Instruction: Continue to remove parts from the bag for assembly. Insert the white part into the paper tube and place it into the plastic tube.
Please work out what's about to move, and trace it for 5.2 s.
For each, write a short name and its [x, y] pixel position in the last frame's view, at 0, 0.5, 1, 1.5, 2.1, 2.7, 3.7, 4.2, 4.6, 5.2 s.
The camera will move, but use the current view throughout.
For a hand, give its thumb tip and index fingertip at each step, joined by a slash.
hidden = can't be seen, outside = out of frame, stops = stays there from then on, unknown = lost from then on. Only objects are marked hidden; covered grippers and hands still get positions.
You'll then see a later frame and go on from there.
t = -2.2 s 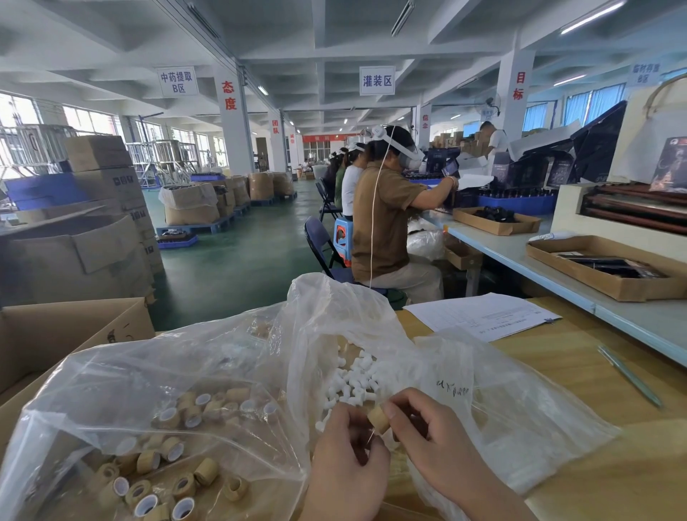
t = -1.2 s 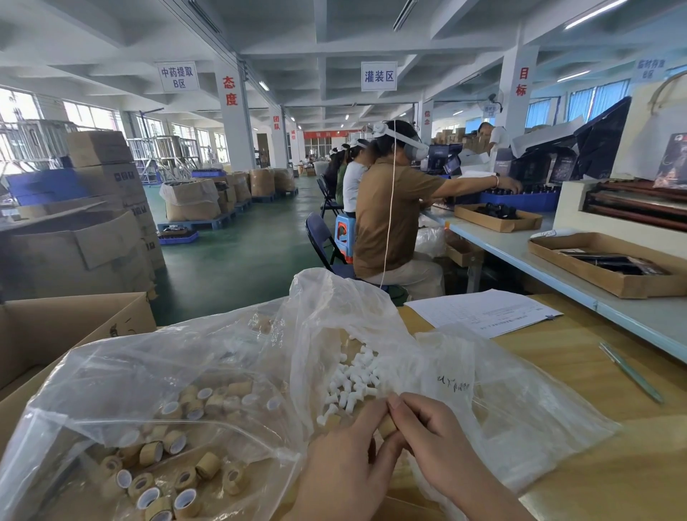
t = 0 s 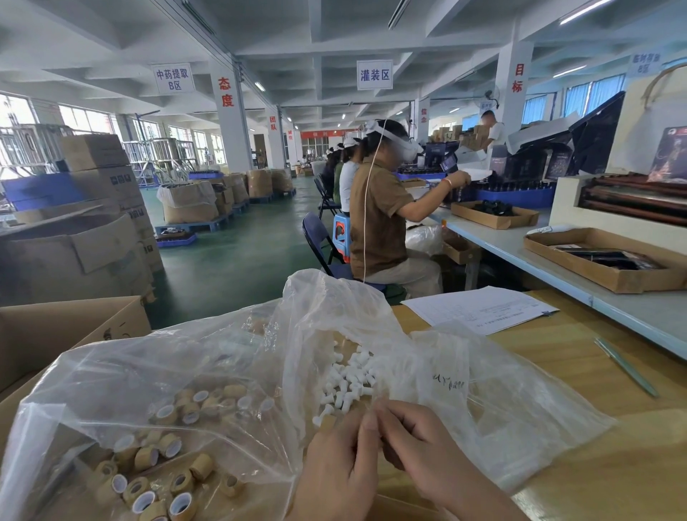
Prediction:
white rubber dropper bulb: hidden hidden [382, 425] [387, 413] [393, 401] [393, 405] [391, 405] hidden hidden hidden
left hand: [378, 420]/[377, 452] [375, 422]/[384, 442] [371, 419]/[390, 430] [399, 436]/[401, 395] [389, 428]/[393, 405] [374, 423]/[381, 415] [375, 418]/[388, 388] [388, 421]/[394, 391] [379, 416]/[379, 414] [378, 424]/[378, 424]
right hand: [370, 398]/[382, 447] [372, 397]/[380, 444] [376, 395]/[386, 439] [387, 390]/[406, 435] [376, 403]/[390, 422] [369, 418]/[373, 417] [372, 409]/[366, 407] [390, 392]/[393, 411] [390, 391]/[399, 430] [389, 393]/[400, 433]

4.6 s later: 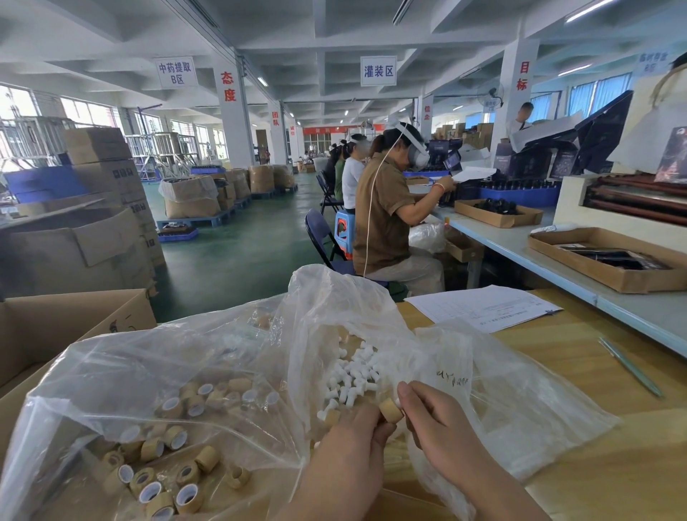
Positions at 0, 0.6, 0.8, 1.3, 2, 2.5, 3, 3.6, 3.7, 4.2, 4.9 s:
tan dropper collar: [391, 409] [392, 408] [396, 406] [393, 408] [377, 404] [376, 412] [377, 414] [379, 416] [382, 416] [360, 400] [354, 393]
white rubber dropper bulb: hidden hidden hidden hidden [373, 389] [366, 399] [370, 400] [376, 402] [383, 400] hidden hidden
clear glass pipette: hidden hidden hidden hidden hidden hidden hidden [397, 390] [419, 384] [407, 444] [373, 399]
left hand: [385, 411]/[384, 410] [383, 419]/[383, 419] [399, 421]/[390, 426] [409, 427]/[405, 400] [377, 416]/[376, 401] [387, 416]/[376, 406] [395, 436]/[381, 411] [381, 426]/[383, 397] [378, 423]/[382, 401] [355, 403]/[369, 382] [339, 384]/[357, 380]
right hand: [396, 386]/[404, 425] [394, 389]/[406, 428] [398, 383]/[414, 424] [394, 385]/[406, 428] [380, 417]/[372, 395] [373, 414]/[368, 415] [365, 418]/[366, 413] [437, 361]/[428, 361] [446, 359]/[437, 359] [395, 381]/[380, 388] [376, 405]/[363, 421]

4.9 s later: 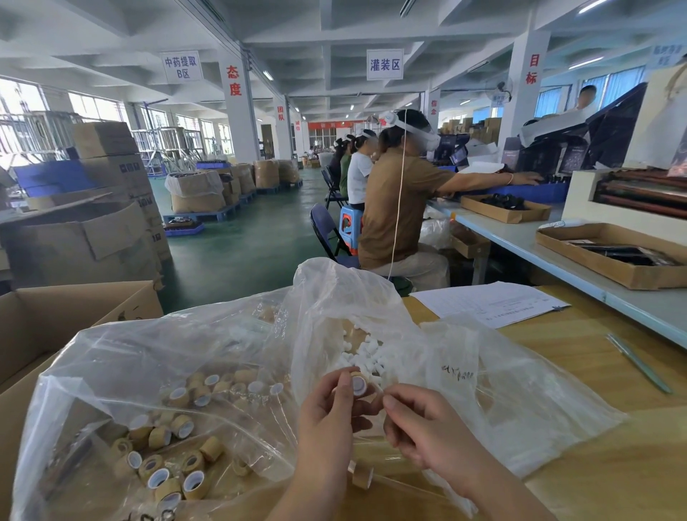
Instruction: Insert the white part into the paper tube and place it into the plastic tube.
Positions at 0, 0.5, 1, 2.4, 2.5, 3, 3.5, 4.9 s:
tan dropper collar: [360, 385] [367, 391] [367, 400] [378, 403] [379, 404] [371, 395] [350, 383] [327, 398]
white rubber dropper bulb: hidden hidden hidden hidden hidden [364, 380] [340, 373] [318, 390]
clear glass pipette: [379, 391] [376, 398] hidden hidden hidden hidden [369, 398] [350, 418]
left hand: [345, 376]/[363, 372] [351, 384]/[365, 372] [361, 393]/[367, 382] [366, 390]/[383, 391] [367, 390]/[382, 392] [353, 379]/[368, 382] [329, 364]/[357, 371] [320, 379]/[338, 377]
right hand: [382, 397]/[368, 412] [374, 400]/[363, 422] [379, 406]/[388, 426] [381, 408]/[383, 434] [383, 408]/[385, 433] [388, 398]/[382, 422] [369, 408]/[373, 435] [355, 435]/[385, 458]

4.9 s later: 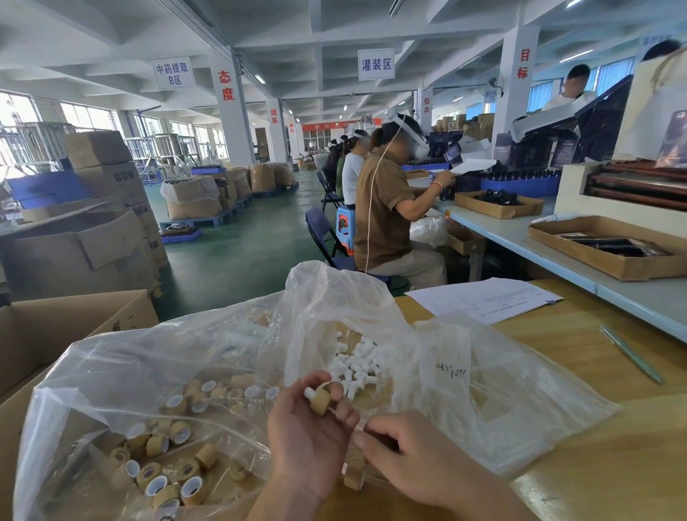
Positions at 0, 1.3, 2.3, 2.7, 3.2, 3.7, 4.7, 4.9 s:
tan dropper collar: [320, 401] [356, 434] stops
white rubber dropper bulb: [309, 393] [352, 439] stops
clear glass pipette: [343, 419] [387, 466] stops
clear glass pipette: hidden hidden [453, 379] [397, 389] hidden hidden hidden hidden
left hand: [312, 382]/[330, 379] [281, 415]/[281, 374] [240, 385]/[244, 369] [312, 390]/[325, 369] [304, 408]/[324, 381] [321, 385]/[326, 375] [320, 387]/[319, 376] [339, 388]/[341, 367]
right hand: [349, 436]/[378, 458] [448, 377]/[453, 370] [431, 355]/[424, 353] [385, 386]/[376, 357] [384, 405]/[359, 367] [369, 408]/[364, 405] [385, 385]/[400, 423] [376, 392]/[382, 420]

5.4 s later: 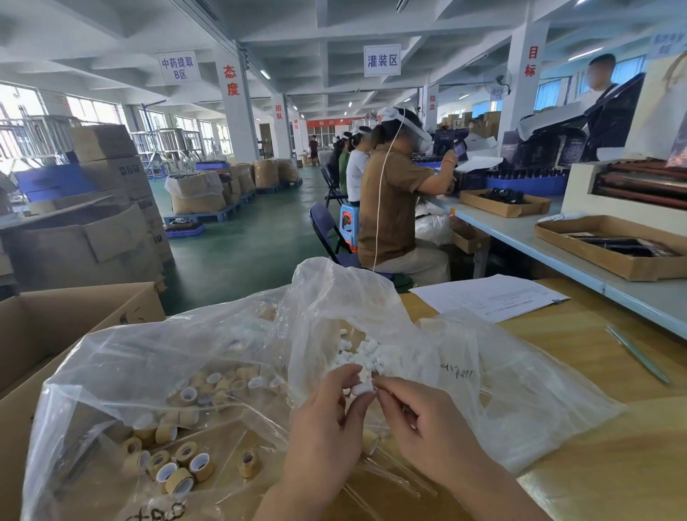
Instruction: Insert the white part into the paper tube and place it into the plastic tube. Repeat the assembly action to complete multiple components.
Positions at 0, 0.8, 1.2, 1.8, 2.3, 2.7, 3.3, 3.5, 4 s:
tan dropper collar: hidden hidden hidden hidden [323, 394] [309, 377] [338, 401] [341, 407] [356, 405]
white rubber dropper bulb: [362, 388] [358, 397] [356, 403] [353, 404] [374, 372] [364, 384] [350, 404] hidden hidden
clear glass pipette: hidden [372, 399] [371, 408] hidden hidden hidden [362, 409] hidden hidden
left hand: [367, 392]/[372, 373] [363, 397]/[375, 397] [361, 402]/[378, 402] [355, 399]/[365, 410] [339, 389]/[341, 366] [298, 354]/[311, 346] [336, 373]/[358, 362] [342, 378]/[368, 372] [362, 393]/[373, 364]
right hand: [378, 389]/[366, 379] [377, 403]/[364, 400] [375, 422]/[368, 415] [371, 445]/[366, 422] [386, 381]/[375, 370] [373, 396]/[364, 392] [367, 411]/[352, 405] [365, 416]/[350, 416] [352, 442]/[346, 407]

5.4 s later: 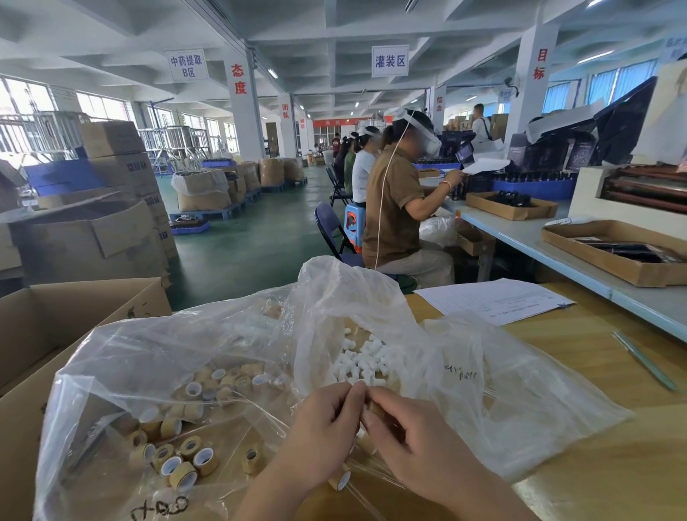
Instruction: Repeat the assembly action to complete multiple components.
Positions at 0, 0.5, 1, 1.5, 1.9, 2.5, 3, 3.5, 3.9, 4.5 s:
left hand: [362, 381]/[353, 421] [343, 384]/[330, 417] [337, 392]/[333, 413] [230, 398]/[227, 398] [249, 402]/[224, 365] [230, 400]/[219, 398] [237, 375]/[243, 376] [345, 387]/[347, 407] [347, 392]/[351, 416] [351, 399]/[353, 422]
right hand: [362, 415]/[353, 411] [367, 407]/[358, 382] [489, 355]/[482, 350] [481, 385]/[479, 387] [477, 382]/[479, 386] [496, 337]/[490, 336] [381, 382]/[385, 355] [378, 394]/[367, 370] [376, 396]/[373, 376] [376, 396]/[370, 378]

